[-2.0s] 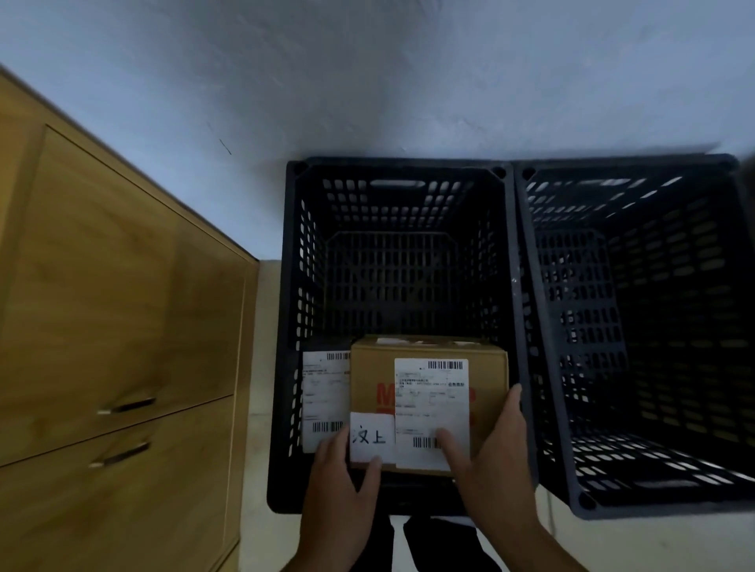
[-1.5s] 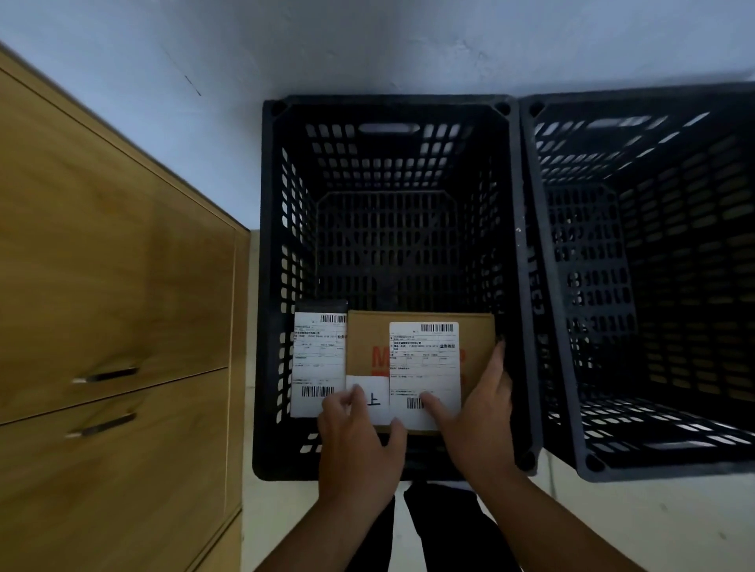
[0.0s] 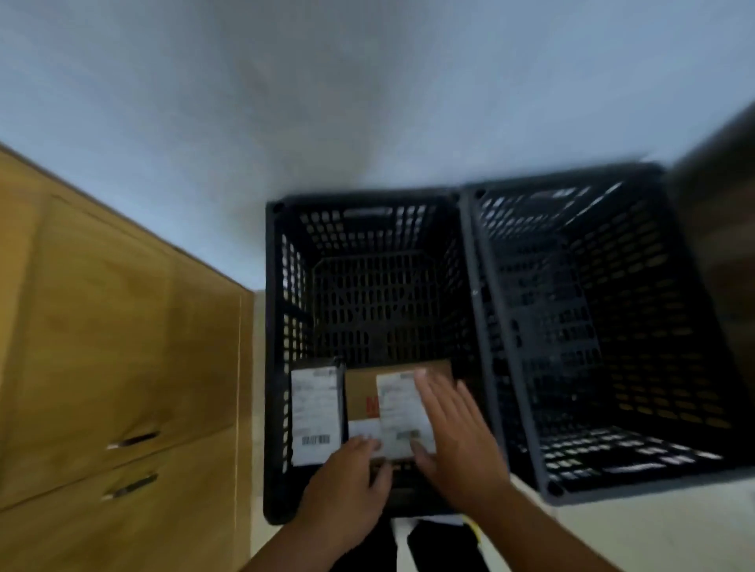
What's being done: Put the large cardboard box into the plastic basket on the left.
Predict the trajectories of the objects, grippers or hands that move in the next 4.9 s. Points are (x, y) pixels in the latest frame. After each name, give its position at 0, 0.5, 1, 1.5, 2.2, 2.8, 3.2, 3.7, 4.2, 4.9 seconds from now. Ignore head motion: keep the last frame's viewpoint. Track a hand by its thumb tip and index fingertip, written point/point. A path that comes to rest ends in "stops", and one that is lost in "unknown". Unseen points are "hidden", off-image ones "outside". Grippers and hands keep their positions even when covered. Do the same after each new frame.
small cardboard box with red print: (398, 410) hidden hidden hidden hidden hidden hidden hidden hidden (431, 437)
left hand: (394, 457)/(388, 432) (729, 375)/(700, 332) outside outside unknown
right hand: (407, 439)/(421, 370) outside outside outside unknown

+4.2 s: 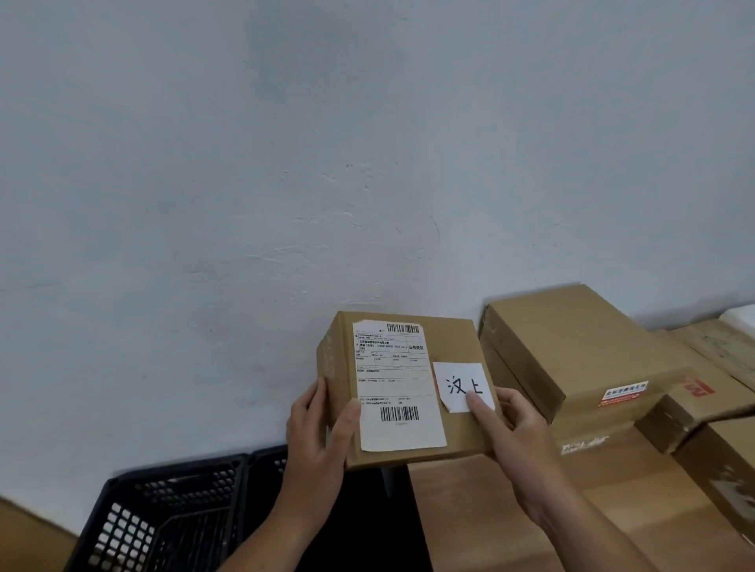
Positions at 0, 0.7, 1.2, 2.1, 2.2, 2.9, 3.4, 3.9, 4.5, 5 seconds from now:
small MAKEUP cardboard box: (409, 388) (312, 438) (89, 571) outside outside outside stops
left hand: (355, 410)/(332, 372) (211, 486)/(210, 448) outside outside outside outside outside/(148, 534) outside/(376, 555) (576, 454)/(541, 426) (555, 367)/(514, 365)
right hand: (468, 400)/(472, 392) (355, 451)/(369, 442) outside outside outside outside outside/(211, 531) outside (712, 571)/(744, 523) (684, 371)/(700, 360)

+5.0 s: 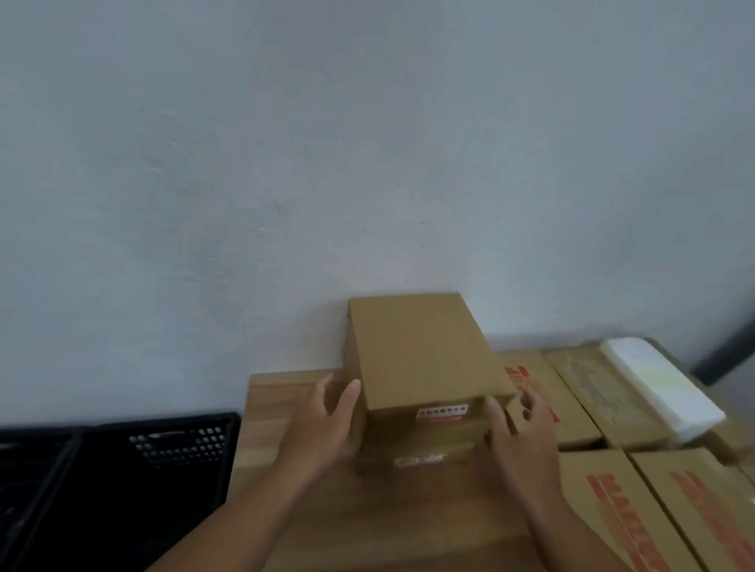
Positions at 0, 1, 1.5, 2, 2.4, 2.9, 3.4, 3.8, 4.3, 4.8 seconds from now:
large flat cardboard box with red sticker: (425, 354) (422, 334) (514, 348) (514, 364) (475, 341) (465, 310) (327, 363) (55, 480) outside outside
left hand: (355, 377)/(333, 369) (374, 359)/(356, 342) unknown
right hand: (489, 399)/(519, 388) (493, 344)/(483, 344) (570, 460)/(565, 467) (494, 437)/(466, 430) (494, 354)/(455, 363) (525, 335)/(523, 314) (409, 379)/(411, 342) (178, 490)/(189, 435) outside outside

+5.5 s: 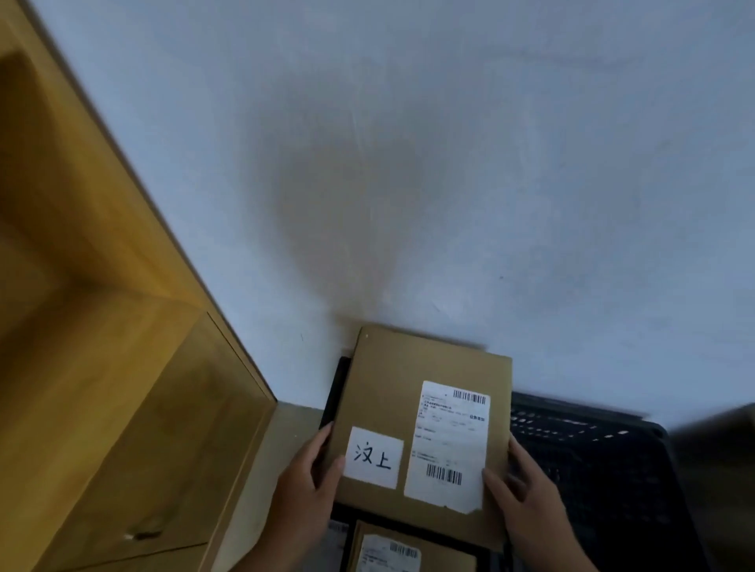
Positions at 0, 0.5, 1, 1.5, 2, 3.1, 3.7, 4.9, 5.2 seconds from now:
large flat cardboard box with red sticker: (422, 434) (408, 450) (411, 454) (407, 458) (407, 462) (414, 460) stops
left hand: (340, 456)/(333, 422) (342, 475)/(332, 444) (356, 477)/(345, 446) (362, 490)/(350, 466) (371, 457)/(368, 441) outside outside outside outside
right hand: (481, 479)/(499, 434) (451, 485)/(466, 454) (443, 486)/(462, 464) (423, 496)/(455, 474) (422, 490)/(436, 476) outside outside outside outside

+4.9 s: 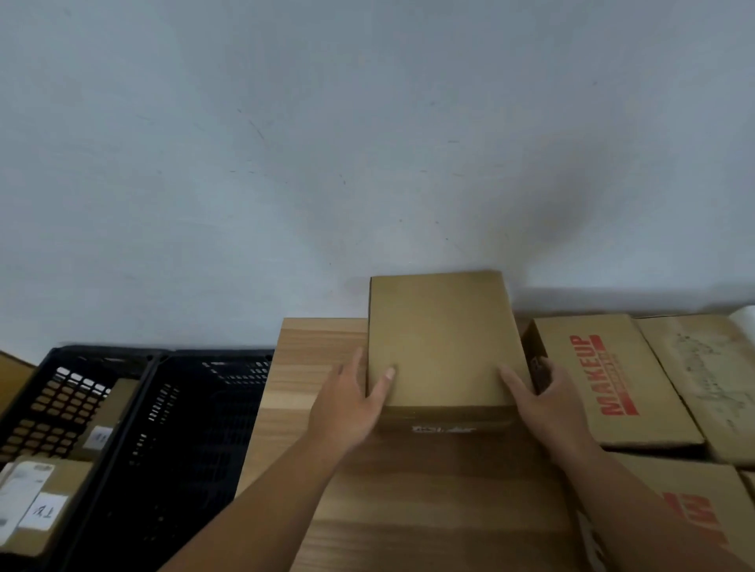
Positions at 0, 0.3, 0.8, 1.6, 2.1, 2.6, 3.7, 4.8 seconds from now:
large flat cardboard box: (442, 344) (441, 345) (439, 318) (535, 392) (568, 361) (522, 317) (27, 514) outside
left hand: (392, 367)/(365, 347) (390, 375)/(380, 361) (352, 378)/(332, 337) (388, 506)/(409, 494) unknown
right hand: (501, 370)/(539, 359) (503, 369)/(505, 374) (529, 349)/(527, 365) (518, 452)/(447, 417) (516, 437)/(499, 436) (583, 382)/(574, 356) (74, 567)/(137, 487) outside

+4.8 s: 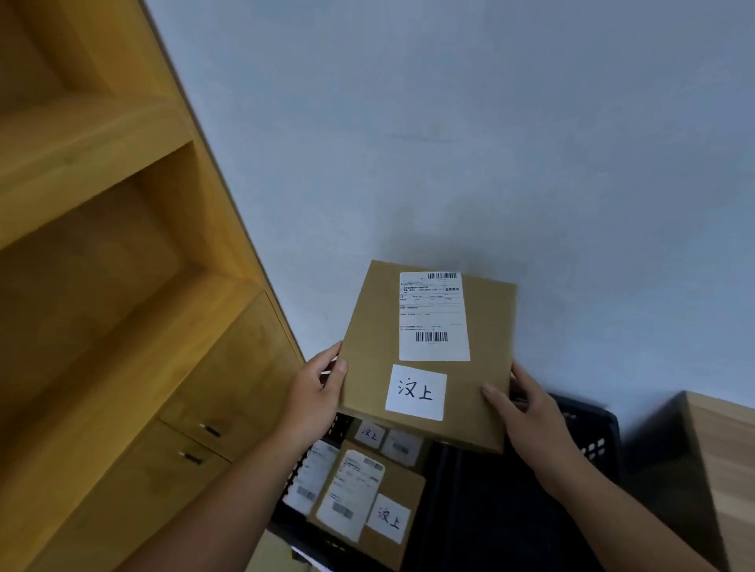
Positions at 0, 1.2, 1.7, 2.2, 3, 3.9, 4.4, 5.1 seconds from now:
large flat cardboard box: (431, 354) (393, 406) (396, 414) (402, 406) stops
left hand: (342, 360)/(344, 338) (342, 412)/(341, 394) (354, 428)/(353, 408) (369, 398)/(368, 383) (690, 522)/(672, 469) outside outside outside
right hand: (488, 385)/(497, 353) (414, 431)/(429, 419) (409, 440)/(440, 432) (417, 432)/(437, 406) outside outside outside outside

